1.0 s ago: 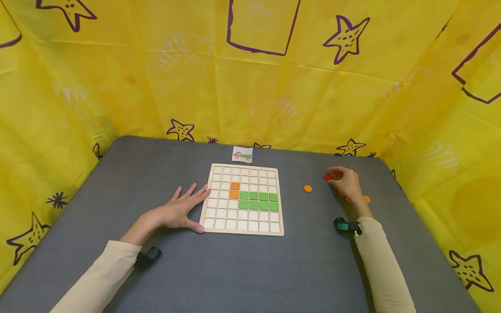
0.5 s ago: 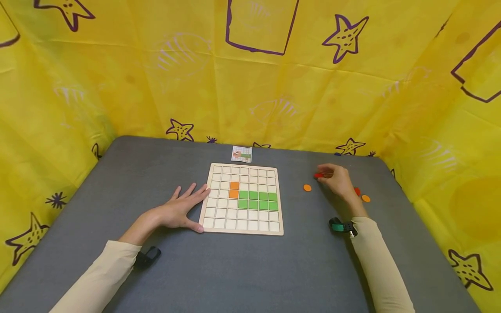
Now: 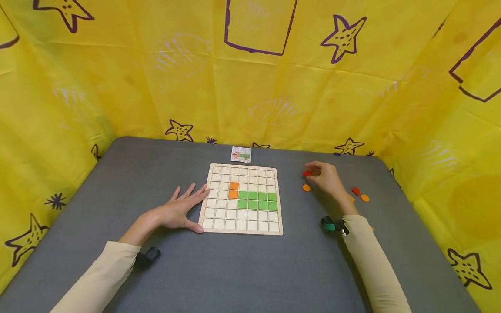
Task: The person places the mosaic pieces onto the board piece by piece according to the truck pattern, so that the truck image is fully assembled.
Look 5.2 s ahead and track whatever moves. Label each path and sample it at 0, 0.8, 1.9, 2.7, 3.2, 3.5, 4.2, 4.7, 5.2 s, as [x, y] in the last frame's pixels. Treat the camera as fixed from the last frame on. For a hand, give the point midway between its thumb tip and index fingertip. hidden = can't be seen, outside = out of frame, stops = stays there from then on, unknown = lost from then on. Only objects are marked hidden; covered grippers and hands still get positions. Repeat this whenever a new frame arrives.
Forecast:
red quarter-circle tile: [307, 174] [292, 172] [268, 175] [256, 176] [246, 180] [234, 185] [226, 185] stops
right hand: [305, 172] [288, 171] [264, 174] [251, 176] [240, 180] [229, 186] [219, 185] [218, 186] [220, 182]

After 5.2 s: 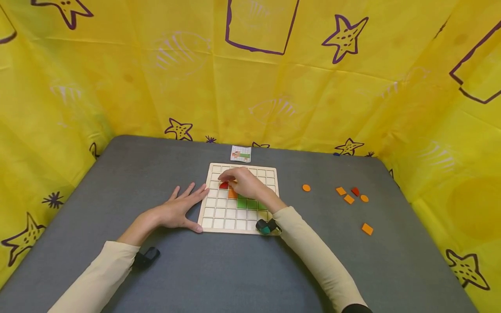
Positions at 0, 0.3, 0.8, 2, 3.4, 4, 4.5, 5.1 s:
right hand: [220, 182] [224, 183] [241, 178] [283, 175] [339, 177] [351, 185] [357, 189] [353, 188]

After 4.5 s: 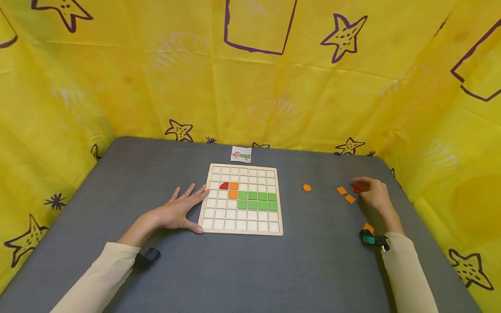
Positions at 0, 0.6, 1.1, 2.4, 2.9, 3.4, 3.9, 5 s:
red quarter-circle tile: [357, 190] [356, 188] [354, 188] [337, 183] [326, 181] [312, 179] [298, 178] [271, 178]
right hand: [358, 188] [354, 187] [354, 188] [337, 182] [325, 181] [310, 180] [295, 177] [267, 178]

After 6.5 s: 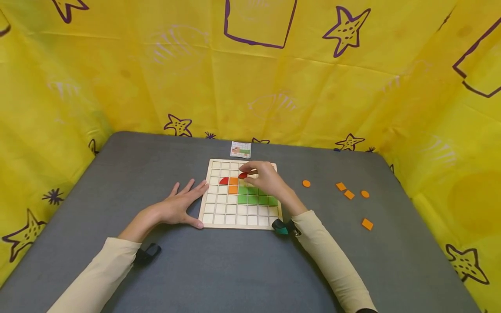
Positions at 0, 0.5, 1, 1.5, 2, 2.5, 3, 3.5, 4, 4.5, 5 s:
red quarter-circle tile: [243, 176] [228, 180] [218, 184] [213, 188] stops
right hand: [238, 176] [222, 181] [211, 185] [206, 188] [206, 188] [211, 186] [227, 183] [246, 180] [267, 179] [280, 178] [296, 181]

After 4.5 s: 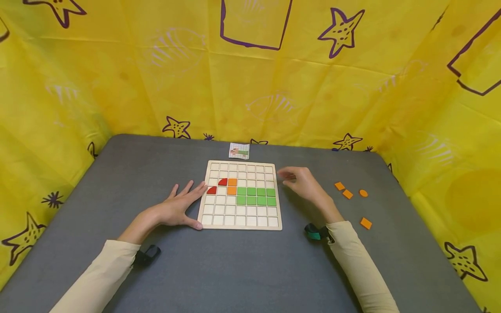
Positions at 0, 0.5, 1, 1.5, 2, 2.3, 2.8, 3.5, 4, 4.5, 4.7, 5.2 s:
orange square tile: [340, 186] [340, 186] [340, 186] [340, 186] [340, 186] [339, 186] [337, 185] [326, 184] [318, 184] [307, 183] [304, 182] [292, 181]
right hand: [278, 179] [295, 181] [312, 182] [325, 182] [336, 186] [337, 187] [336, 184] [326, 182] [317, 182] [305, 182] [302, 181] [289, 181]

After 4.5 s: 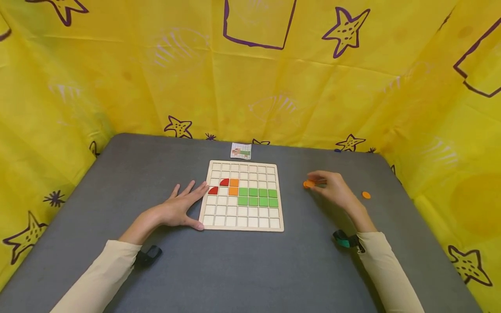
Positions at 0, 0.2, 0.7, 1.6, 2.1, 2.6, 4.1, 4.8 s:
orange square tile: [310, 184] [306, 183] [295, 182] [265, 186] [256, 188] [244, 194] [232, 200] [233, 199]
right hand: [308, 183] [304, 183] [292, 182] [261, 188] [250, 190] [239, 197] [226, 203] [243, 197]

